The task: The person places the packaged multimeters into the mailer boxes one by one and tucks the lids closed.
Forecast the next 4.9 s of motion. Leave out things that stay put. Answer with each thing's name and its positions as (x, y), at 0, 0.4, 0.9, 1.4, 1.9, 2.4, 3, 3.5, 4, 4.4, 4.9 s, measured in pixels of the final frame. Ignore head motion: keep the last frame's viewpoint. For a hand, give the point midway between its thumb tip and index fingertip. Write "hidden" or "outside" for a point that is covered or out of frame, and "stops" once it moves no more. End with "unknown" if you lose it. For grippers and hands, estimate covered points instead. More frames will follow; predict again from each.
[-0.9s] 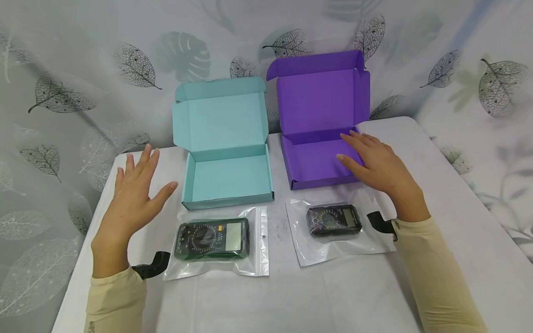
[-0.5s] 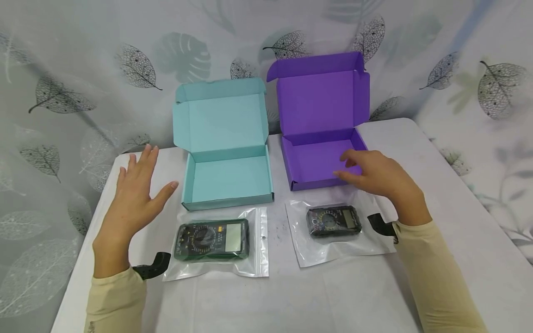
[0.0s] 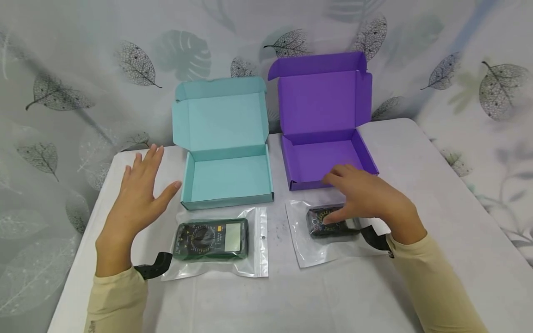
small black multimeter in clear plastic bag: (333, 223) (333, 223) (334, 224) (335, 224) (335, 224) (336, 224) (345, 205) (344, 168) (332, 151) (326, 151) (324, 157)
left hand: (171, 167) (183, 168) (204, 177) (256, 179) (283, 161) (296, 159) (296, 169) stops
right hand: (326, 204) (324, 219) (330, 224) (331, 225) (330, 224) (332, 225) (345, 207) (344, 170) (332, 152) (326, 151) (324, 157)

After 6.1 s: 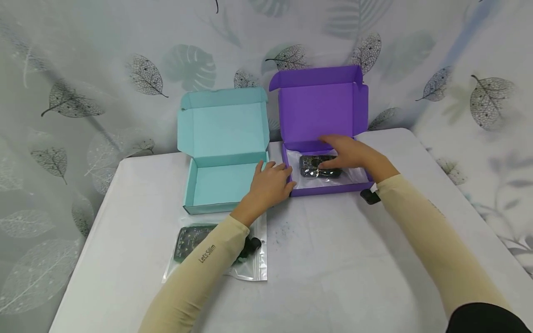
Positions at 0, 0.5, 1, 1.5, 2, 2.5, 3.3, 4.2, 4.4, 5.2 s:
purple cardboard mailer box: (322, 140) (322, 140) (322, 140) (322, 140) (322, 139) (323, 140) (326, 143) (326, 147) (326, 149) (327, 154)
right hand: (322, 153) (341, 125) (373, 100) (365, 108) (365, 113) (367, 118) (370, 126) (368, 131) (368, 134) (365, 144)

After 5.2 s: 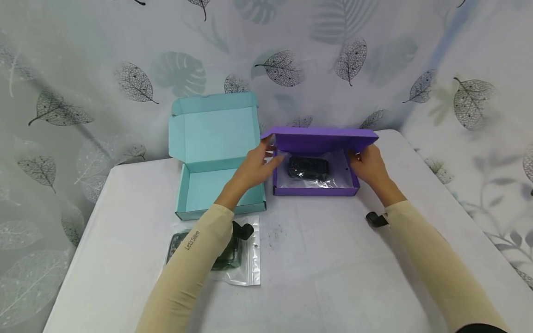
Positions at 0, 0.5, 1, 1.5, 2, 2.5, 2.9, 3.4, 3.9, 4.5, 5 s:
purple cardboard mailer box: (316, 156) (315, 161) (314, 164) (314, 166) (313, 167) stops
left hand: (282, 144) (283, 147) (282, 153) (281, 158) (281, 164) (278, 171) (276, 174) (279, 178) (280, 183) stops
right hand: (354, 146) (352, 151) (354, 158) (355, 165) (354, 172) (353, 175) (354, 177) (352, 180) (354, 179) (353, 182) (352, 187)

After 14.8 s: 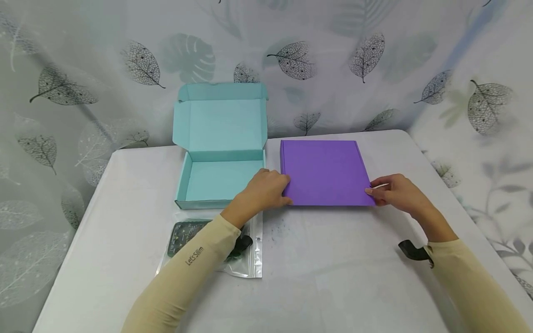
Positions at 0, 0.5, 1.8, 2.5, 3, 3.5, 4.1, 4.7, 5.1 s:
left hand: (290, 197) (290, 197) (290, 195) (287, 192) (292, 180) (290, 179) (289, 184) (290, 178) (290, 179)
right hand: (370, 189) (371, 190) (368, 192) (361, 188) stops

